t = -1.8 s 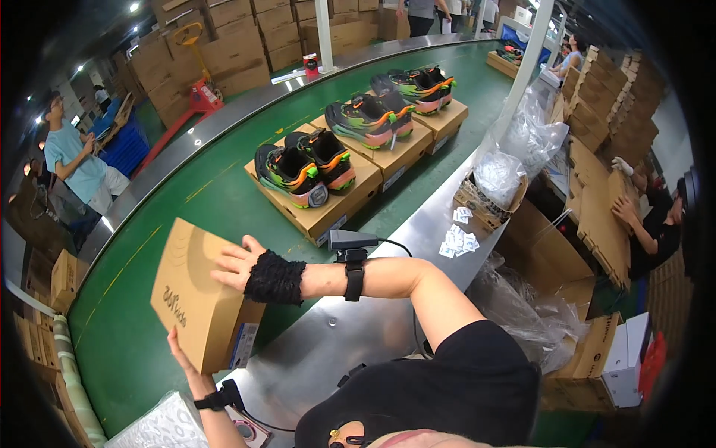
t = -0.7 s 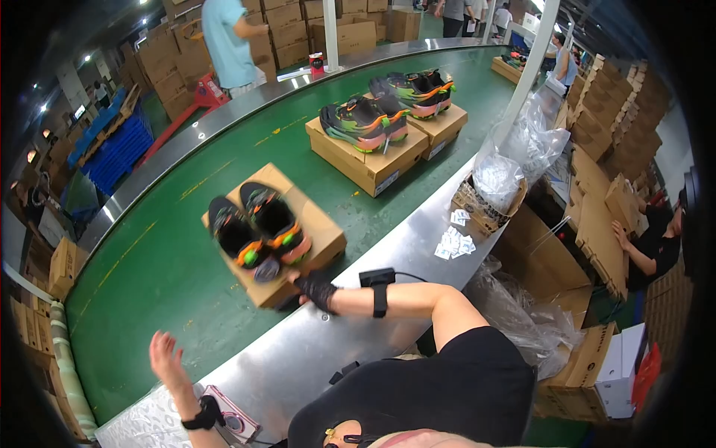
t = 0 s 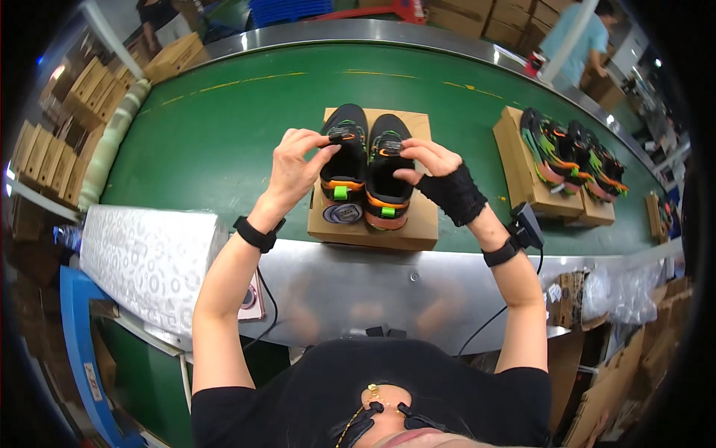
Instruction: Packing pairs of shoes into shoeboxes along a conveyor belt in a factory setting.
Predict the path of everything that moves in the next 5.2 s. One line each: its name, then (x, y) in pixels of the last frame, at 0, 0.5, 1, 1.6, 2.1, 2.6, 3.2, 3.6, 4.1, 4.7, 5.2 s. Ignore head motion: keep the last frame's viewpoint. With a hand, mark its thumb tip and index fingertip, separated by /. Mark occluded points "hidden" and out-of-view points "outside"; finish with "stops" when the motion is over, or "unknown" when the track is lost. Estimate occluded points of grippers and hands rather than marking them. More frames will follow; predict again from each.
brown cardboard shoebox: (374, 196) (374, 196) (357, 200) (367, 179) (384, 157) (468, 181) (459, 178) (458, 175) (501, 166) (435, 151) (411, 139)
black, green and orange sneaker with tag: (343, 162) (338, 141) (331, 166) (341, 153) (362, 323) (382, 323) stops
black, green and orange sneaker: (388, 168) (391, 143) (384, 169) (393, 140) (391, 276) (412, 284) stops
left hand: (330, 149)/(324, 142) (332, 99)/(324, 103) (303, 186)/(298, 186) (315, 185)/(315, 184) (325, 164)/(326, 170) (401, 175)/(398, 174) (407, 174)/(402, 169) (414, 179)/(406, 177) (470, 171)/(461, 168) (373, 175)/(364, 146) (384, 172)/(378, 140)
right hand: (402, 168)/(408, 153) (398, 97)/(402, 102) (391, 161)/(401, 138) (397, 170)/(396, 152) (419, 323)/(405, 310) (429, 236)/(433, 223) (435, 219)/(432, 197) (437, 232)/(442, 200) (494, 212)/(519, 183) (438, 214)/(468, 179) (424, 211)/(447, 174)

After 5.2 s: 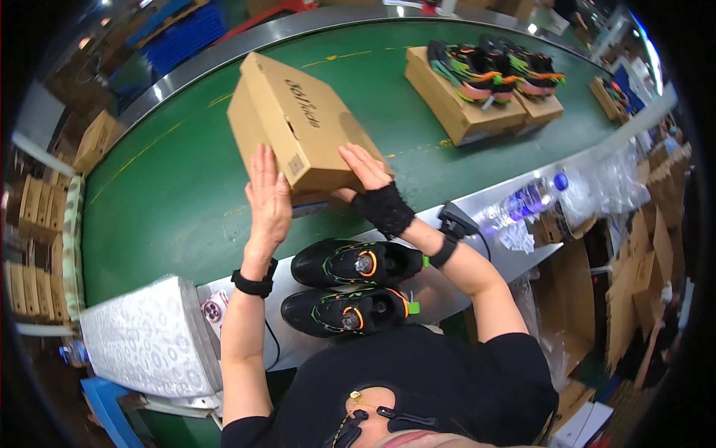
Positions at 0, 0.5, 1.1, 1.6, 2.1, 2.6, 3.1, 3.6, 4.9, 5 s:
brown cardboard shoebox: (302, 132) (317, 161) (379, 151) (371, 154) (371, 154) (371, 154) (344, 159) (309, 220) stops
plastic water bottle: (524, 202) (524, 202) (524, 202) (523, 191) (508, 232) (518, 209) stops
white patterned tissue paper sheet: hidden hidden hidden hidden hidden (149, 343) (147, 344) (202, 161) (340, 120) (336, 120)
left hand: (282, 175)/(269, 148) (240, 206)/(237, 195) (320, 195)/(318, 170) (296, 222)/(298, 215) (226, 254)/(229, 246) (172, 349)/(161, 354) (117, 362)/(123, 364) (193, 129)/(198, 114) (212, 203)/(215, 202) (195, 201)/(201, 199)
right hand: (339, 193)/(345, 150) (423, 156)/(404, 158) (486, 206)/(496, 198) (508, 192)/(531, 188) (430, 237)/(441, 207) (456, 160)/(471, 136) (346, 226)/(326, 218) (267, 190)/(259, 167) (407, 318)/(408, 306) (397, 317)/(402, 304)

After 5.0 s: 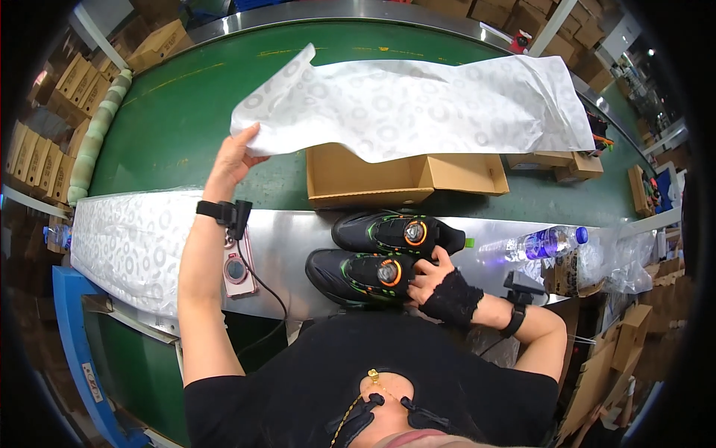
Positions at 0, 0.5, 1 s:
black, green and orange sneaker with tag: (364, 279) (356, 124) hidden
white patterned tissue paper sheet: (414, 106) (410, 115) (381, 118)
left hand: (257, 127)/(260, 128) (260, 110)/(267, 111) (356, 171)/(351, 146)
right hand: (411, 301)/(420, 290) (357, 141)/(368, 139) (389, 198)/(384, 179)

